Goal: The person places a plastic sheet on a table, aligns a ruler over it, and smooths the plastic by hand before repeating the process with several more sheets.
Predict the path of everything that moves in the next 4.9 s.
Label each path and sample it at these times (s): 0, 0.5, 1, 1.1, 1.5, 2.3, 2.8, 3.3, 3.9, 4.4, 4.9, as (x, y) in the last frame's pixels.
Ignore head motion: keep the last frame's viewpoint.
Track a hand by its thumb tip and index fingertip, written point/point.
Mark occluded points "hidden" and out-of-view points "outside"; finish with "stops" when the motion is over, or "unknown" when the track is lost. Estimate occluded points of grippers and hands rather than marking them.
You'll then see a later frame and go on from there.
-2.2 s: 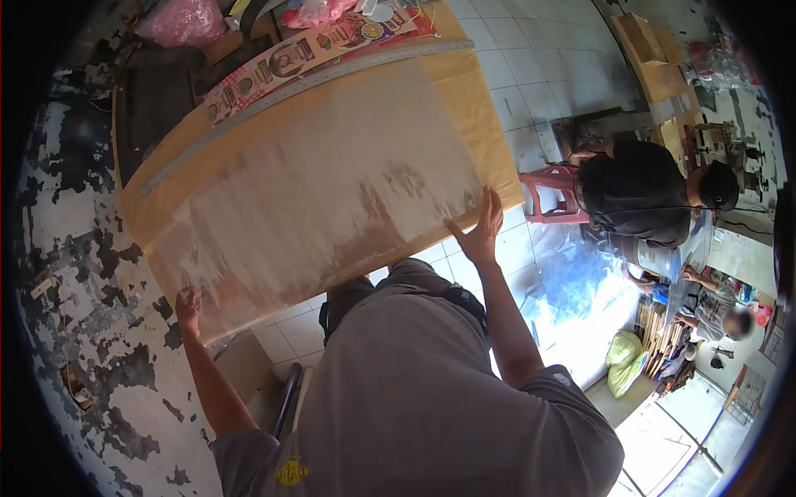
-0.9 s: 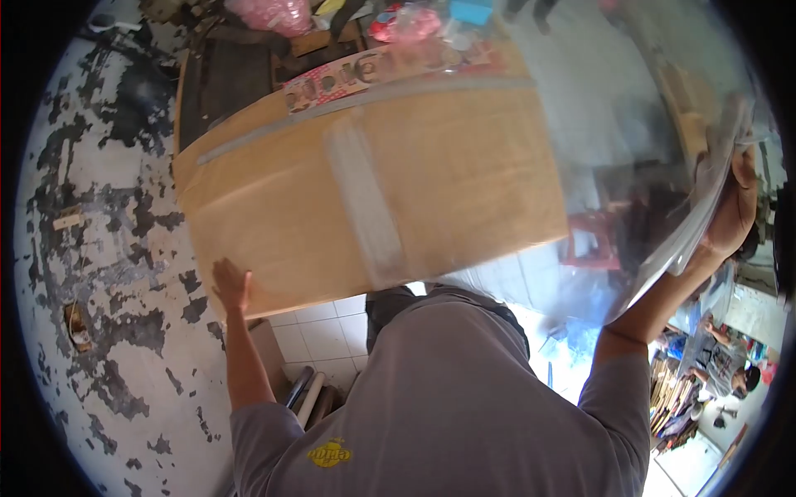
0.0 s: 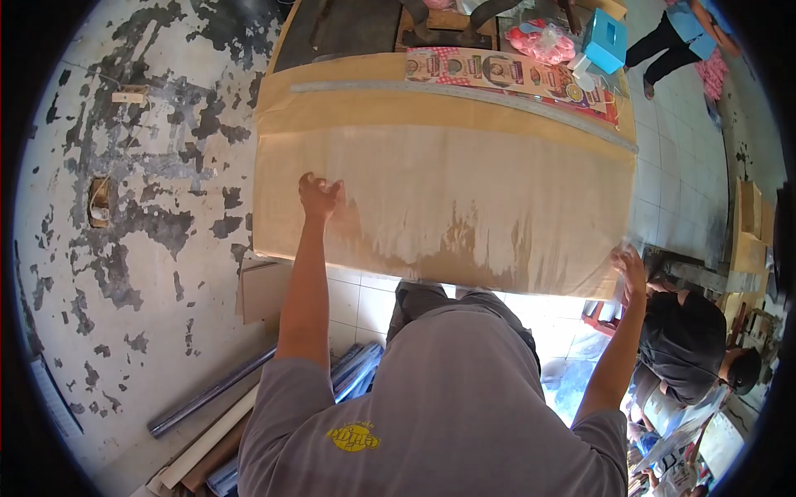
clear plastic sheet: (473, 205) (467, 198) (458, 199) (457, 201) (483, 207) (495, 211) (492, 210) (491, 208) (495, 198) (493, 201) (457, 205)
left hand: (337, 184)/(325, 182) (327, 177)/(324, 181) (327, 174)/(330, 176) (326, 174)/(328, 175) (321, 179)/(321, 173) (321, 176)/(322, 178) (319, 177)/(318, 178) (314, 178)/(312, 175) (342, 176)/(324, 159) unknown
right hand: (621, 253)/(623, 245) (619, 254)/(621, 251) (618, 255)/(621, 249) (618, 255)/(621, 248) (617, 261)/(619, 252) (617, 254)/(620, 251) (613, 254)/(619, 251) (616, 240)/(619, 244) (595, 197)/(618, 178) (603, 189)/(624, 173) (574, 133)/(574, 117)

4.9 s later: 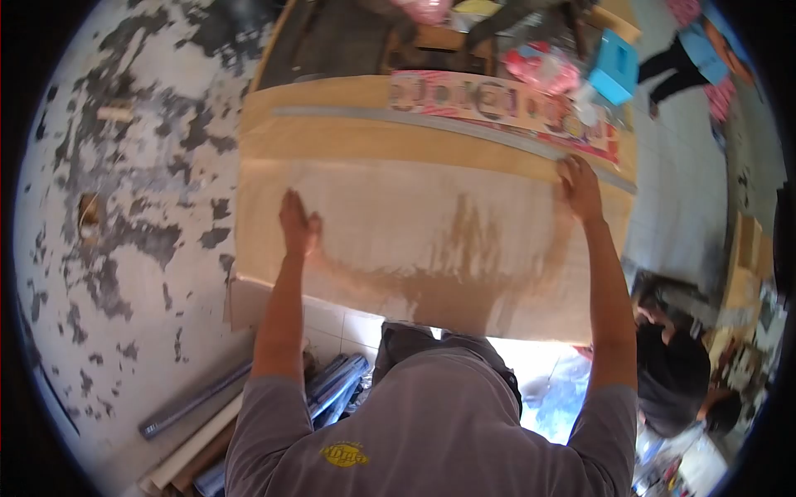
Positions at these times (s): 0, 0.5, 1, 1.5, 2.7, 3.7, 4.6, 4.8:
clear plastic sheet: (435, 246) (435, 237) (434, 233) (457, 256) (471, 259) (479, 259) (421, 247) (416, 244)
long metal ruler: (470, 129) (457, 142) (459, 193) (483, 194) (485, 188) (495, 189) (448, 187) (445, 186)
right hand: (567, 177)/(569, 160) (568, 178)/(570, 177) (582, 213)/(586, 213) (579, 243)/(596, 224) (604, 231)/(621, 216) (584, 286)/(608, 268) (556, 247)/(564, 224) (528, 202)/(524, 180)

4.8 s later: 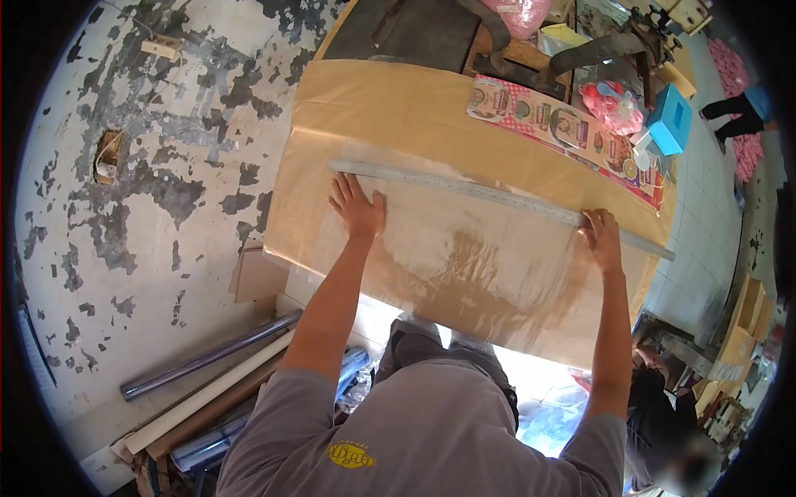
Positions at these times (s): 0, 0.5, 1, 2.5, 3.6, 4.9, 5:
clear plastic sheet: (473, 251) (476, 249) (477, 268) (478, 253) (472, 253) stops
long metal ruler: (512, 200) (526, 211) (576, 222) (521, 216) (551, 229) stops
left hand: (376, 192)/(347, 174) (376, 193)/(350, 170) (380, 193)/(354, 169) (378, 193)/(357, 170) stops
right hand: (586, 231)/(588, 210) (600, 248)/(603, 230) (636, 263)/(638, 242) (590, 250)/(595, 235) (616, 275)/(635, 266) stops

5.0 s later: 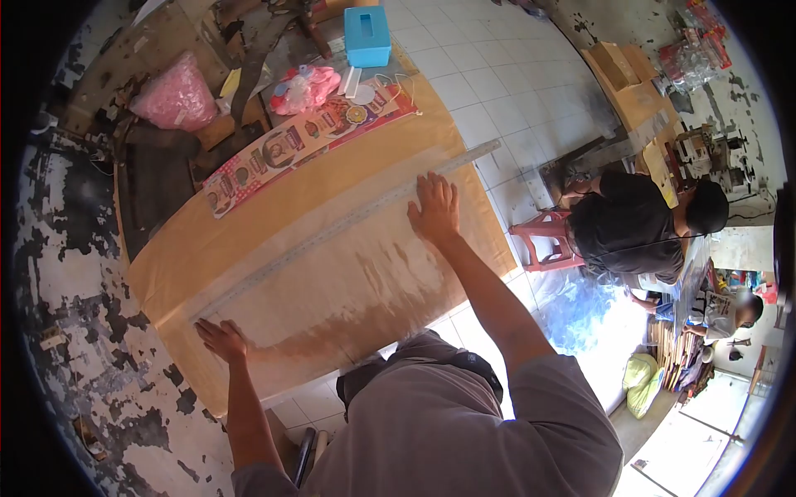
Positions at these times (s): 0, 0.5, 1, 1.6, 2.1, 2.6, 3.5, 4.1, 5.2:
clear plastic sheet: (347, 277) (339, 261) (339, 261) (339, 261) (339, 261) (339, 261) (352, 260) stops
long metal ruler: (348, 221) (325, 239) (348, 342) (350, 360) (383, 336) (411, 320) stops
left hand: (220, 322)/(199, 320) (223, 350)/(199, 354) (253, 411)/(237, 422) (252, 406)/(252, 408) (253, 404)/(254, 397) (249, 402)/(254, 401) (252, 403)/(242, 403) (249, 408)/(246, 405) (248, 410)/(246, 406)
right hand: (415, 203)/(422, 176) (411, 204)/(403, 192) (456, 299)/(445, 291) (463, 303)/(450, 296) (462, 304)/(455, 291) (521, 250)/(518, 248) (521, 258)/(517, 261) stops

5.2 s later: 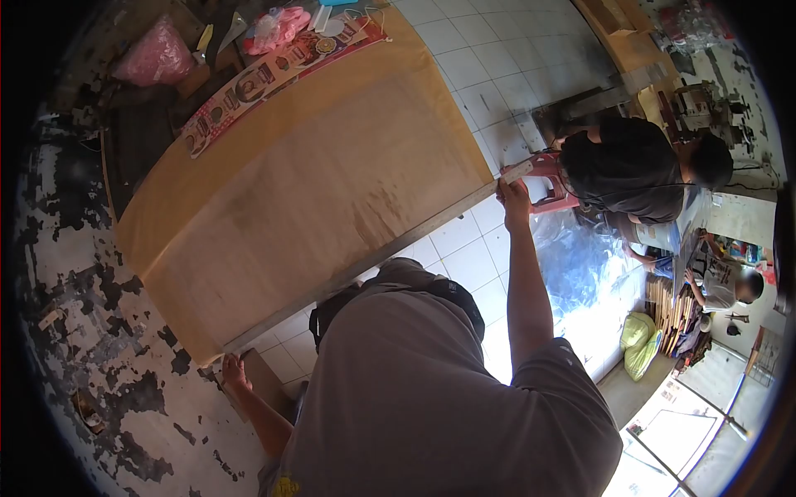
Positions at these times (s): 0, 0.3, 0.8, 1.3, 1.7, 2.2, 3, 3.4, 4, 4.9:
clear plastic sheet: (332, 196) (331, 196) (331, 198) (331, 197) (329, 197) (322, 201) (313, 207) (315, 205) (289, 215) (288, 221)
long metal ruler: (386, 251) (385, 250) (384, 250) (380, 247) (376, 242) (367, 243) (353, 241) (350, 240) (325, 235) (301, 214)
left hand: (229, 355)/(228, 351) (225, 355)/(223, 357) (221, 352)/(220, 352) (219, 344)/(216, 346) (208, 350)/(214, 339) (196, 346)/(199, 335) (203, 339)/(200, 329) (194, 337)/(199, 327) (168, 341)/(173, 333) (163, 338)/(167, 325)
right hand: (502, 179)/(499, 185) (502, 179)/(501, 185) (501, 181)/(499, 186) (497, 180)/(498, 182) (478, 208)/(488, 198) (479, 204)/(485, 196) (455, 212)/(459, 207) (426, 239)/(438, 212) (388, 266)/(420, 223) (417, 228)/(425, 213)

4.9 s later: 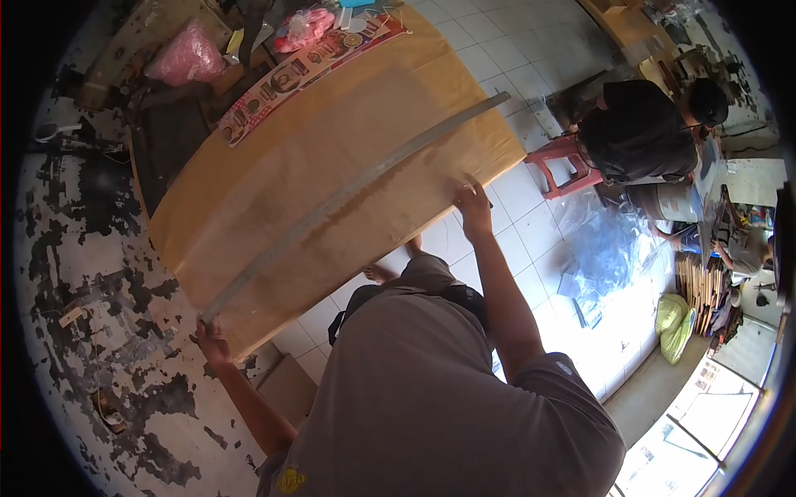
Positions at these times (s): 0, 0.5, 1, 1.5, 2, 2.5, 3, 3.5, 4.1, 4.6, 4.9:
clear plastic sheet: (333, 190) (343, 180) (343, 180) (333, 189) (331, 197) (325, 200) (311, 214) (301, 226) (311, 198) (283, 214) (281, 219)
long metal ruler: (341, 196) (361, 200) (365, 206) (365, 213) (359, 220) (360, 221) (352, 234) (344, 241) (321, 227) (324, 232) (320, 238)
left hand: (198, 323)/(202, 312) (225, 316)/(226, 311) (232, 327)/(235, 322) (240, 337)/(241, 332) (236, 338)/(239, 332) (240, 339)/(241, 338) (248, 352)/(244, 349) (255, 353)/(261, 350) (225, 344)/(215, 360) (238, 329)/(236, 334) (239, 335)/(235, 341)
right hand: (458, 189)/(463, 177) (481, 168)/(484, 168) (496, 158)/(498, 156) (494, 159)/(495, 153) stops

